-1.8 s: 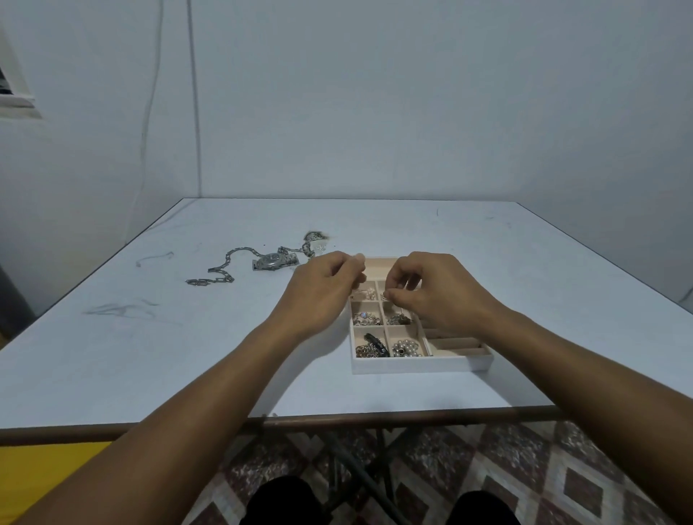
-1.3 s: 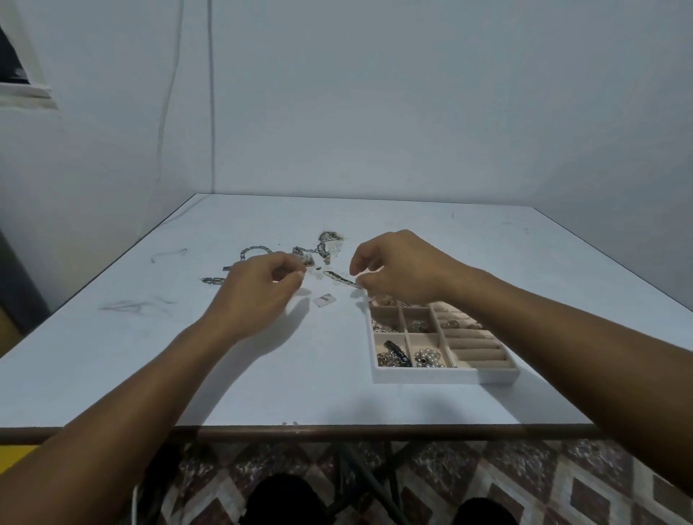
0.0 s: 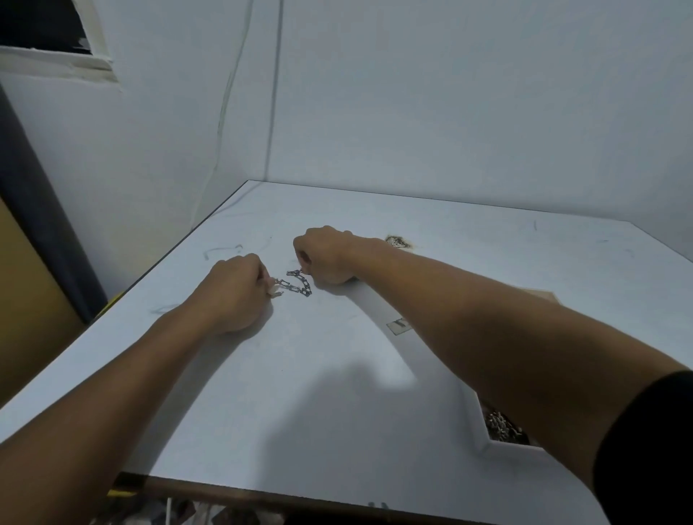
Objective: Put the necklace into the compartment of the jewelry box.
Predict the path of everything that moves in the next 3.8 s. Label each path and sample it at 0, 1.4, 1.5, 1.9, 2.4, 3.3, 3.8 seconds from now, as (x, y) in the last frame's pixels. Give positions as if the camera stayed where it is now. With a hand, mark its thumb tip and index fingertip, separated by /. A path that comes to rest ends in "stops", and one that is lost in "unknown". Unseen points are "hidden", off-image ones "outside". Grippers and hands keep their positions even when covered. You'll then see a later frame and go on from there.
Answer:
silver chain necklace: (297, 281) (420, 145) (428, 148) (415, 249) (423, 244) (434, 219) (446, 271)
left hand: (269, 274)/(264, 285) (334, 219)/(338, 256) (332, 217)/(338, 253) (291, 244)/(306, 273) (270, 243)/(278, 282) (397, 253)/(444, 298) (370, 242)/(425, 271)
right hand: (323, 267)/(311, 267) (450, 116)/(431, 122) (459, 117)/(440, 126) (445, 215)/(436, 232) (460, 215)/(453, 236) (428, 139)/(417, 156) (457, 212)/(452, 227)

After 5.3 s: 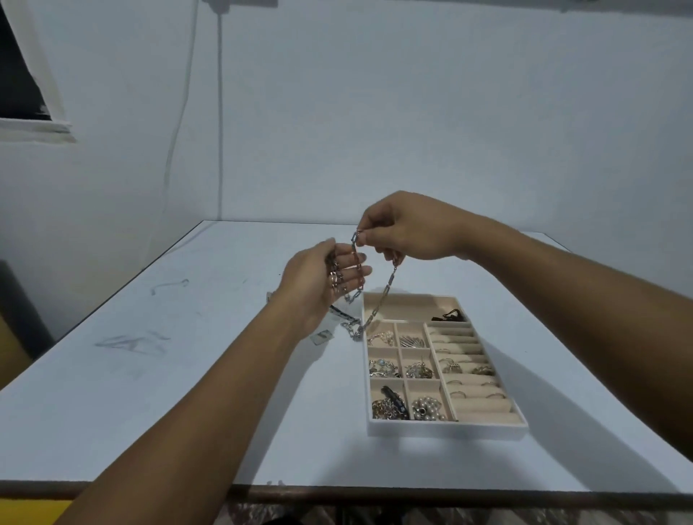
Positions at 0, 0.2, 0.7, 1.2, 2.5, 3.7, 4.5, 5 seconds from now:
silver chain necklace: (349, 279) (350, 275) (361, 286) (360, 244) (333, 253) (373, 290) (375, 285) (374, 292)
left hand: (332, 241)/(354, 251) (343, 242)/(366, 254) (354, 254)/(378, 267) (365, 248)/(385, 267) (313, 220)/(333, 223) (360, 256)/(388, 276) (348, 231)/(388, 252) (342, 221)/(379, 239)
right hand: (359, 234)/(362, 244) (363, 224)/(363, 231) (371, 227)/(363, 222) (362, 179)/(355, 175) (330, 300)/(321, 296) (390, 262)/(384, 255) (378, 257)/(376, 255) (374, 263)/(366, 264)

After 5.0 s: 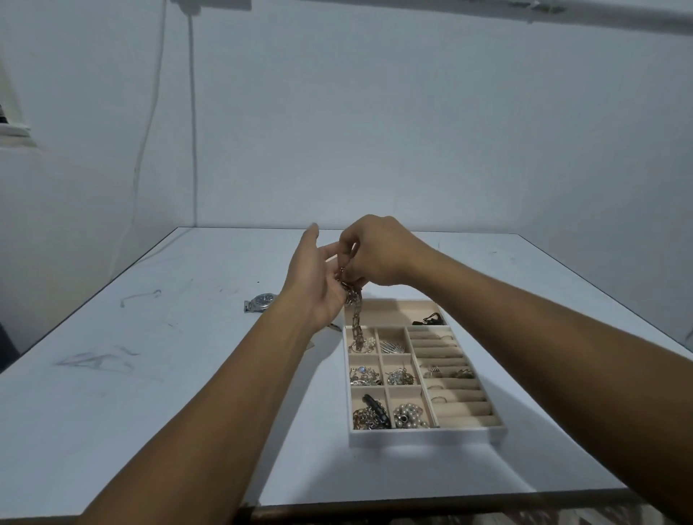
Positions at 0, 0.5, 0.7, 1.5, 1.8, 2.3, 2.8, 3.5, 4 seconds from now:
silver chain necklace: (353, 299) (349, 279) (353, 266) (363, 261) (371, 262) (379, 272) (393, 292) (391, 304) (392, 311)
left hand: (320, 228)/(357, 245) (335, 233)/(372, 267) (341, 237)/(373, 272) (345, 236)/(383, 276) (348, 237)/(386, 277) (368, 234)/(385, 288) (396, 253)/(397, 309) (378, 324)/(383, 304) (372, 317)/(380, 301)
right hand: (353, 269)/(345, 270) (360, 244)/(354, 240) (364, 230)/(359, 225) (380, 224)/(378, 218) (389, 228)/(386, 222) (408, 252)/(407, 246) (423, 272)/(422, 267) (425, 304)/(420, 301) (426, 310)/(420, 307)

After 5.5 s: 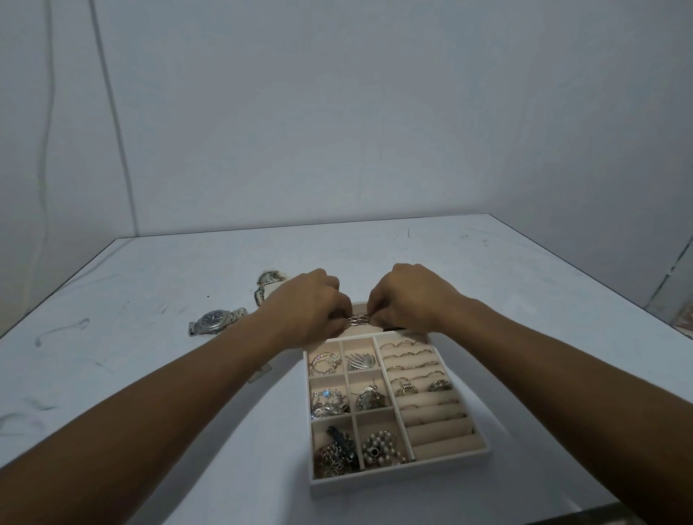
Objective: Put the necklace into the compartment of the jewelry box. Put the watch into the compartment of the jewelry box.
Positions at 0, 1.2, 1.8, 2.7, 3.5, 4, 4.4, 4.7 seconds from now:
silver metal wristwatch: (215, 322) (215, 322) (215, 322) (215, 322) (215, 322) (209, 323) (223, 317) (274, 306)
left hand: (352, 318)/(355, 315) (325, 318)/(332, 318) (336, 317)/(337, 322) (322, 319)/(323, 323) (240, 370)/(245, 369) (249, 387)/(258, 361) (245, 382)/(254, 363) (254, 331)/(241, 315)
right hand: (371, 318)/(366, 316) (374, 314)/(367, 316) (368, 312)/(362, 314) (385, 313)/(372, 313) (258, 309)/(251, 301) (221, 328)/(237, 326) (232, 324)/(232, 318) (287, 306)/(282, 311)

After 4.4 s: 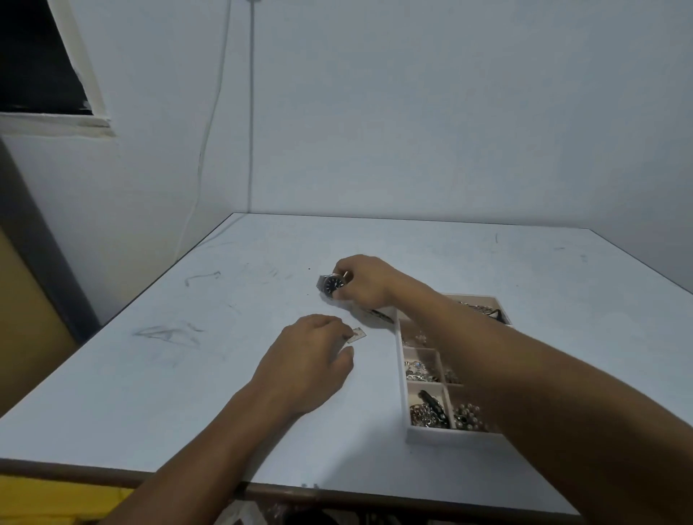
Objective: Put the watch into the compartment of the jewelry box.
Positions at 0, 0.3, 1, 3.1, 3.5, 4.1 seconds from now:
silver metal wristwatch: (334, 284) (380, 280) (442, 303) (439, 312) stops
left hand: (349, 339)/(354, 327) (357, 300)/(345, 286) (427, 303)/(423, 296) unknown
right hand: (336, 292)/(335, 287) (386, 284)/(380, 288) (440, 306)/(441, 297) (474, 303)/(460, 306) (481, 301)/(466, 303) (482, 304)/(465, 305)

